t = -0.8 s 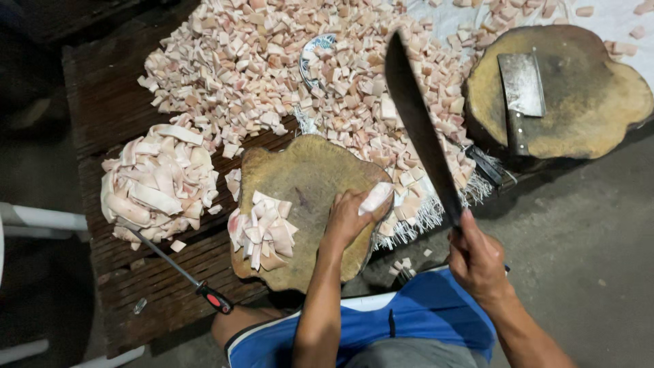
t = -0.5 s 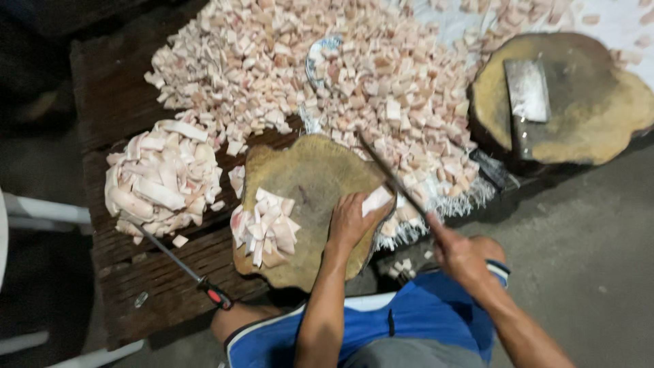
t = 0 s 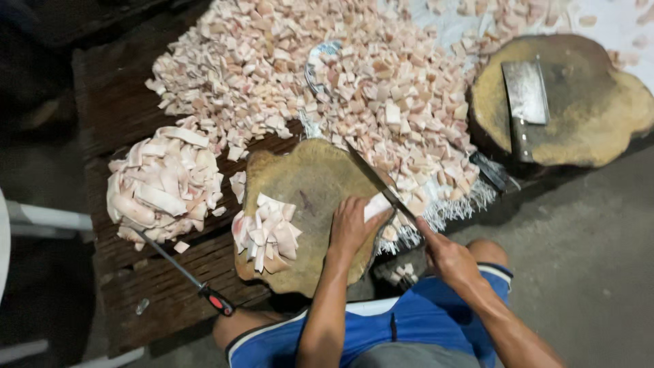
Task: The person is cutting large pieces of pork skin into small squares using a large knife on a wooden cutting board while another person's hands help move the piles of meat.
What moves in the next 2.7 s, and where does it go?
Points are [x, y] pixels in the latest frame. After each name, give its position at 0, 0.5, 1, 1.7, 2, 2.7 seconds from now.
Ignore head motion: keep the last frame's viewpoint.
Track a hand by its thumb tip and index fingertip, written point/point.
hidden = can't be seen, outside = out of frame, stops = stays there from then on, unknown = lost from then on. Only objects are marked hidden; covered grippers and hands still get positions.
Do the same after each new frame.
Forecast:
long dark-bladed knife: [387, 192] [375, 191] [375, 192] [374, 191] [359, 200] [345, 217]
pale strip of pork skin: [377, 205] [369, 209] [373, 203] [368, 208] [360, 211] [360, 211]
left hand: [379, 215]/[368, 199] [365, 224]/[358, 208] [372, 217]/[366, 208] [370, 220]/[365, 215] [337, 218]/[329, 208] [275, 216]/[222, 218]
right hand: [430, 246]/[421, 212] [425, 252]/[414, 220] [427, 252]/[414, 219] [425, 256]/[412, 221] [419, 267]/[407, 233] [406, 271]/[389, 238]

